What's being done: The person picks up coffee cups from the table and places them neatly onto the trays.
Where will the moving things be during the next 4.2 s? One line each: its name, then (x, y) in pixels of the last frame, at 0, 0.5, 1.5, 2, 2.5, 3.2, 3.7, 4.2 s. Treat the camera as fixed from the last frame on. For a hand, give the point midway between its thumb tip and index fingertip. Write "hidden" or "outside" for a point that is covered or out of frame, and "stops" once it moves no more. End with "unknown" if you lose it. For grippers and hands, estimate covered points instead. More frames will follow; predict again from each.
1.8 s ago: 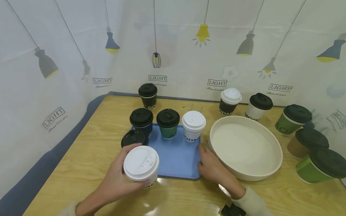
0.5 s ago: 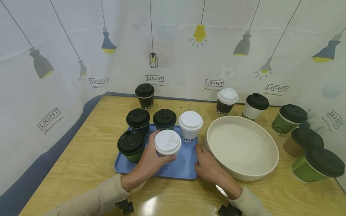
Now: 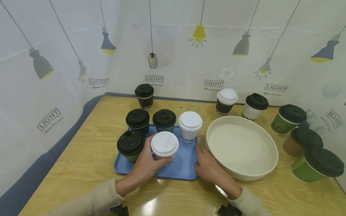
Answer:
black cup with black lid: (144, 97) (144, 97) (144, 97) (144, 97) (144, 97) (146, 97) (135, 96) (113, 110)
left hand: (166, 144) (161, 153) (108, 124) (128, 100) (140, 91) (148, 91) (138, 90) (117, 101)

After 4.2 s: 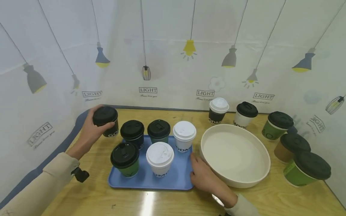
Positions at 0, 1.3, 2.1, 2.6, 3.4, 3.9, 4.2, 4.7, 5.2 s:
black cup with black lid: (107, 121) (123, 187) (181, 175) (187, 168) (185, 162) stops
left hand: (111, 112) (131, 174) (185, 168) (190, 162) (189, 158) (182, 168) (149, 186) (110, 175) (114, 168)

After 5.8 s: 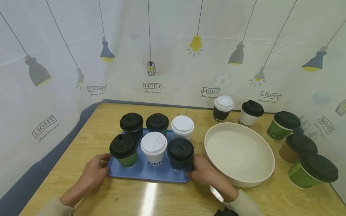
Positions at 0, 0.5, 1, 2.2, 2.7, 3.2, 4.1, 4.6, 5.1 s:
white cup with white lid: (154, 148) (144, 141) (134, 128) (131, 118) stops
black cup with black lid: (181, 154) (168, 147) (156, 134) (151, 121) stops
blue rectangular tray: (150, 155) (141, 150) (133, 136) (130, 126) stops
left hand: (113, 159) (106, 152) (100, 140) (98, 131) (98, 131) (95, 135) (145, 149) (187, 141) (205, 138)
right hand: (185, 165) (175, 155) (167, 142) (161, 130) (161, 130) (161, 131) (200, 142) (253, 130) (263, 137)

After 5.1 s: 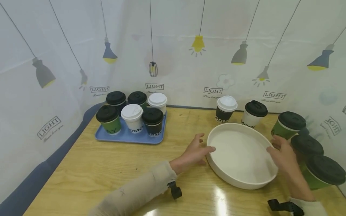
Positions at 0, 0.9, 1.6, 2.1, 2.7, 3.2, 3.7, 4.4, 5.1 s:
round cream tray: (242, 155) (242, 154) (228, 152) (209, 151) (200, 150) stops
left hand: (208, 139) (209, 140) (197, 138) (180, 138) (172, 138) stops
right hand: (268, 138) (268, 145) (253, 144) (234, 141) (227, 140) (226, 139) (242, 129) (325, 151) (312, 156)

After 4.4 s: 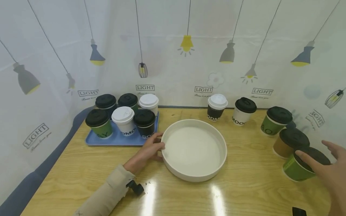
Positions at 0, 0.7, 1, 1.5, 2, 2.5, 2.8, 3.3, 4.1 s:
green cup with black lid: (305, 164) (301, 160) (277, 144) (238, 123) (202, 121) (183, 127) (178, 127) stops
right hand: (310, 143) (298, 149) (273, 134) (235, 116) (200, 115) (181, 120) (177, 120) (175, 120) (201, 117)

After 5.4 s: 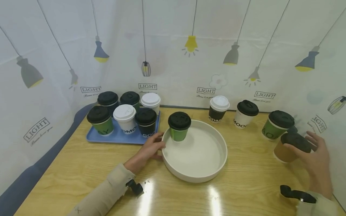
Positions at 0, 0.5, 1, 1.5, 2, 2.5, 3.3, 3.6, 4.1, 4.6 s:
brown cup with black lid: (291, 148) (292, 147) (292, 147) (286, 141) (265, 132) (248, 124) (211, 123) (205, 122) (200, 127) (199, 126)
right hand: (291, 135) (288, 141) (284, 142) (275, 136) (262, 127) (245, 121) (210, 120) (205, 119) (202, 124) (200, 123)

